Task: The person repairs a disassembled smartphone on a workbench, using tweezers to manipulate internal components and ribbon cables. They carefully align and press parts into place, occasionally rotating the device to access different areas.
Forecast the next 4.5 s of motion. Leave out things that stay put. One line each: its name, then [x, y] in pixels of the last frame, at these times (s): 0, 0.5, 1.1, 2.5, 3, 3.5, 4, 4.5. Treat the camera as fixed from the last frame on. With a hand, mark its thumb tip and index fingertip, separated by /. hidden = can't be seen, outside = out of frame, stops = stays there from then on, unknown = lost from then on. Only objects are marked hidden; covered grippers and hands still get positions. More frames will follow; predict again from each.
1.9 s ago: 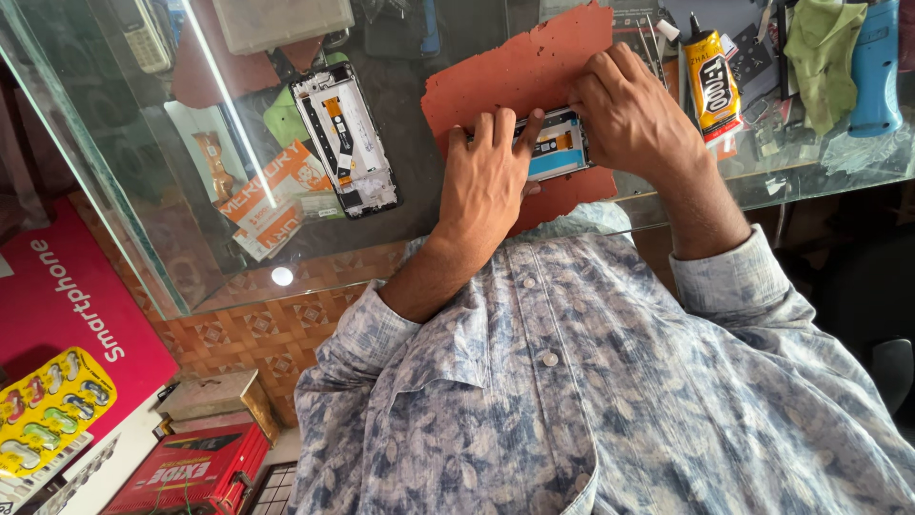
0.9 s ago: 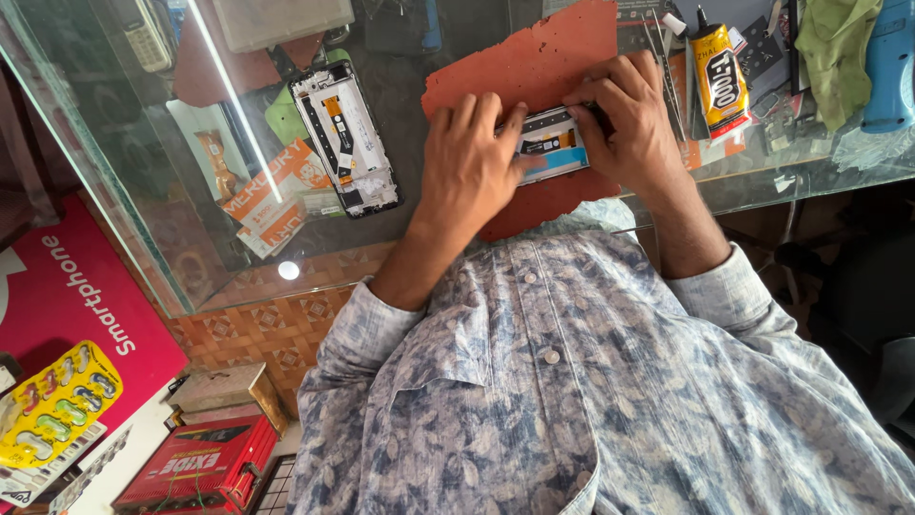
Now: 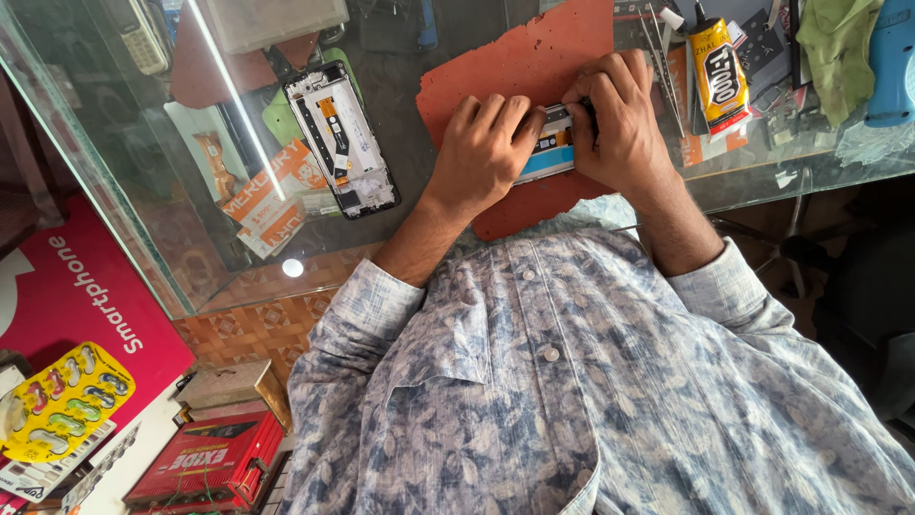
left hand: [527, 125]/[530, 107] [526, 124]/[543, 102] [527, 124]/[545, 103] [525, 107]/[502, 122] [531, 111]/[511, 119] [532, 125]/[562, 100] [535, 123]/[559, 97] [541, 110]/[536, 106]
right hand: [577, 104]/[576, 98] [577, 104]/[577, 93] [578, 107]/[581, 98] [596, 113]/[586, 107] [594, 119]/[584, 107] [603, 126]/[587, 109] [602, 121]/[590, 99] [586, 120]/[597, 86]

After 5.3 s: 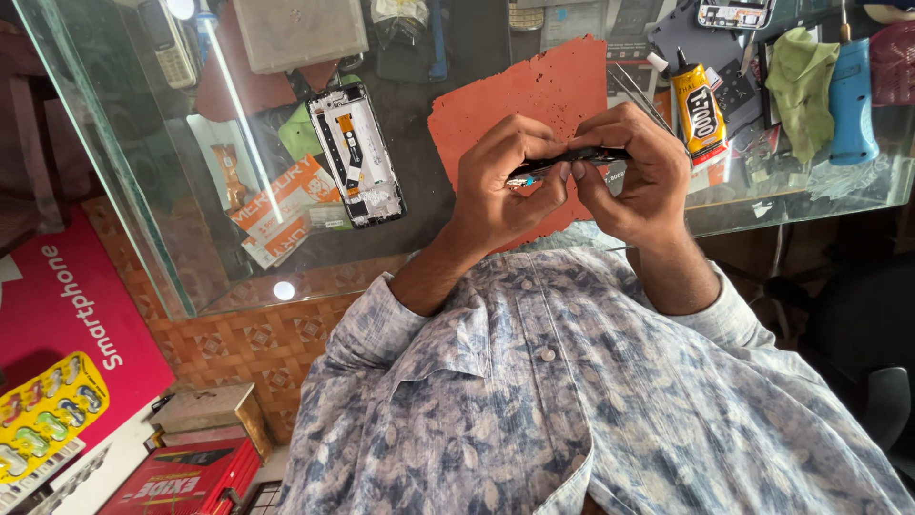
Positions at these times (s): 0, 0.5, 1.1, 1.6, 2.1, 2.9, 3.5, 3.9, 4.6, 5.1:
opened smartphone with blue strip and circuit board: [565, 160] [570, 160] [578, 142] [594, 172] [592, 170] [577, 159] [568, 200] stops
left hand: [568, 168]/[560, 153] [574, 165]/[561, 160] [565, 154]/[565, 127] [558, 203]/[564, 161] [554, 191]/[569, 162] [531, 159]/[541, 131] [506, 193]/[536, 142] [534, 190]/[541, 139] [538, 204]/[550, 154] [542, 208]/[546, 163]
right hand: [581, 164]/[582, 145] [591, 160]/[589, 149] [627, 125]/[628, 116] [613, 166]/[630, 137] [620, 149]/[632, 139] [619, 110]/[640, 87] [582, 156]/[589, 153] [589, 147]/[597, 157] [584, 171]/[595, 168] [594, 167]/[594, 172]

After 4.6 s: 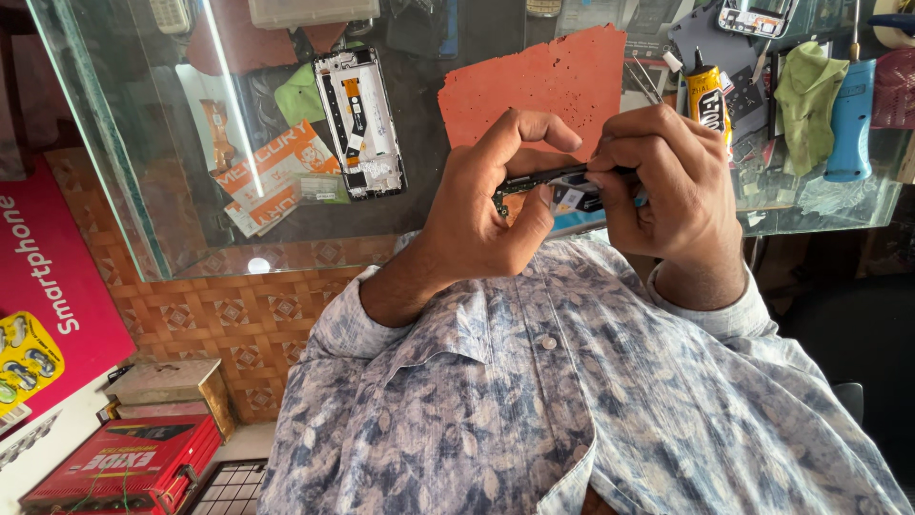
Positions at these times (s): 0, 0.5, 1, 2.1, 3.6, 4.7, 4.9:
opened smartphone with blue strip and circuit board: [576, 192] [575, 193] [572, 204] [564, 190] [667, 125] [650, 153] [648, 159]
left hand: [545, 190]/[563, 140] [547, 195]/[557, 149] [526, 209]/[551, 147] [558, 195]/[545, 166] [601, 218]/[563, 206] [593, 214]/[545, 222] [592, 215]/[543, 226]
right hand: [593, 162]/[606, 159] [603, 158]/[604, 163] [581, 177]/[596, 174] [585, 183]/[596, 174] [597, 205]/[736, 90] [615, 183]/[707, 108] [627, 178]/[707, 114]

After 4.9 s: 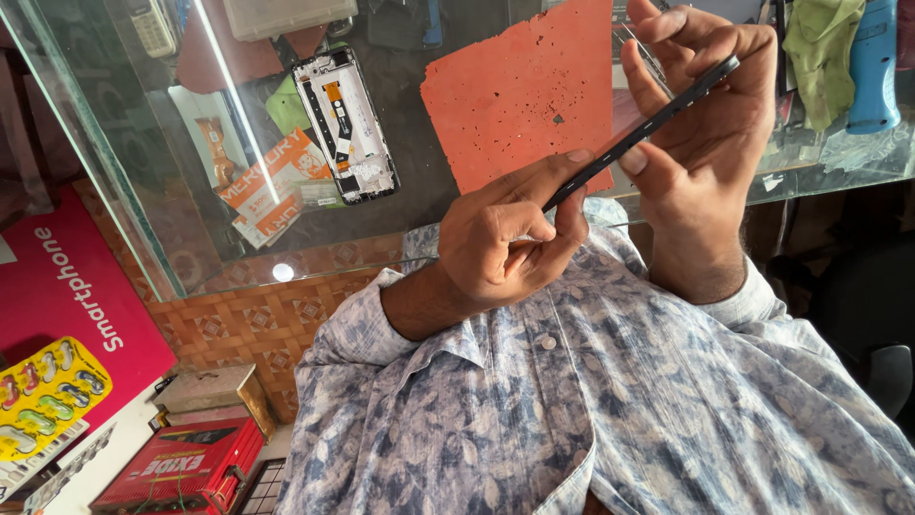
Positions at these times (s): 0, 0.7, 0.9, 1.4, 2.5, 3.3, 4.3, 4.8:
opened smartphone with blue strip and circuit board: [640, 133] [643, 153] [642, 155] [630, 153] [580, 158] [590, 158] [576, 154] [585, 149]
left hand: [588, 198]/[536, 214] [586, 211]/[532, 230] [586, 212]/[534, 235] [573, 209]/[520, 210] [482, 137]/[469, 133] [496, 149]/[474, 132] [502, 142]/[479, 128] [521, 165]/[497, 159]
right hand: [619, 156]/[702, 77] [691, 126]/[707, 94] [706, 113]/[707, 104] [744, 112]/[690, 101] [689, 116]/[672, 84] [751, 134]/[687, 86] [679, 117]/[661, 79] [653, 111]/[657, 90]

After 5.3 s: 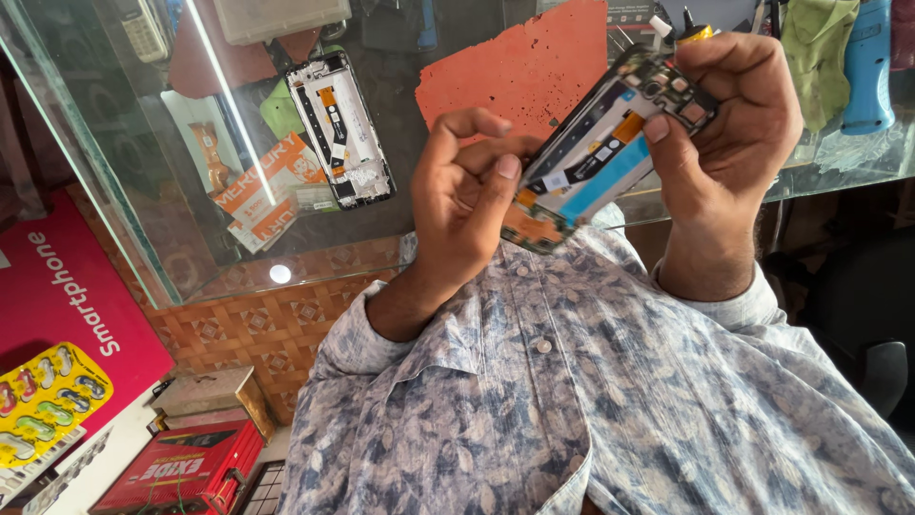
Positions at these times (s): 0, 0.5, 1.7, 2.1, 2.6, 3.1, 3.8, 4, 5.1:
opened smartphone with blue strip and circuit board: [603, 150] [602, 209] [606, 204] [604, 211] [609, 216] [606, 211] [595, 218] stops
left hand: [511, 158]/[507, 128] [591, 174]/[584, 102] [583, 173]/[581, 104] [591, 173]/[570, 120] [571, 169]/[587, 106] [601, 169]/[580, 118] [590, 187]/[577, 146] [589, 188]/[576, 149] [592, 197]/[575, 164]
right hand: [657, 107]/[694, 58] [638, 148]/[647, 99] [635, 155]/[646, 102] [635, 171]/[639, 121] [651, 158]/[659, 98] [641, 164]/[650, 106] [630, 182]/[634, 129] [630, 184]/[630, 131] [634, 193]/[633, 140]

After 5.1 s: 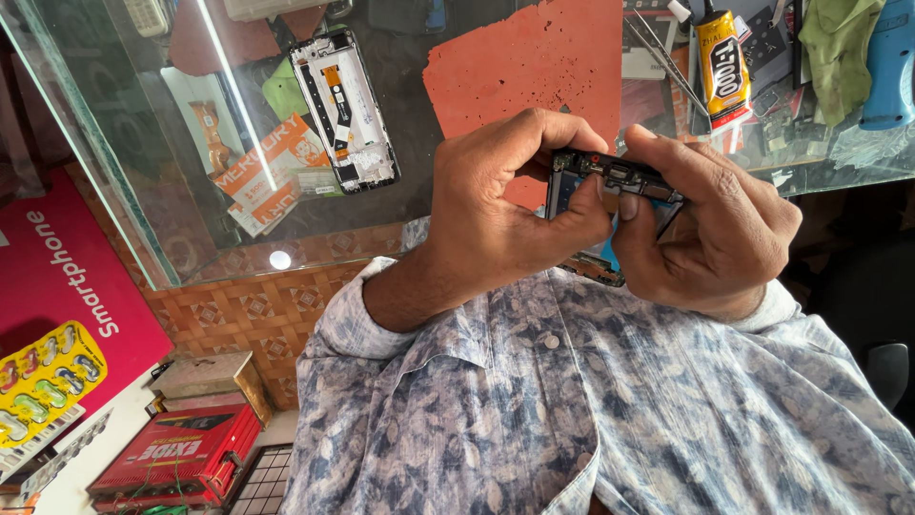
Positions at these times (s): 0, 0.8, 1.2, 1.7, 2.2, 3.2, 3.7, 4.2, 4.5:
opened smartphone with blue strip and circuit board: [606, 209] [604, 210] [609, 203] [604, 103] [549, 74] [529, 102] [516, 101] [527, 95] [536, 93]
metal tweezers: [669, 64] [669, 64] [669, 64] [669, 64] [669, 64] [667, 42] [728, 37] [661, 89] [641, 107]
left hand: [604, 185]/[588, 151] [599, 180]/[591, 147] [601, 180]/[589, 99] [500, 166]/[498, 94] [463, 109]/[459, 21] [502, 93]/[485, 59] [465, 77]/[465, 63] [476, 68]/[477, 54] [507, 72]/[498, 43]
right hand: [647, 182]/[650, 127] [632, 180]/[637, 132] [659, 159]/[666, 116] [691, 101]/[735, 24] [609, 127]/[637, 84] [631, 97]/[637, 74] [666, 81]/[665, 65] [633, 87]/[632, 83] [626, 86]/[634, 53]

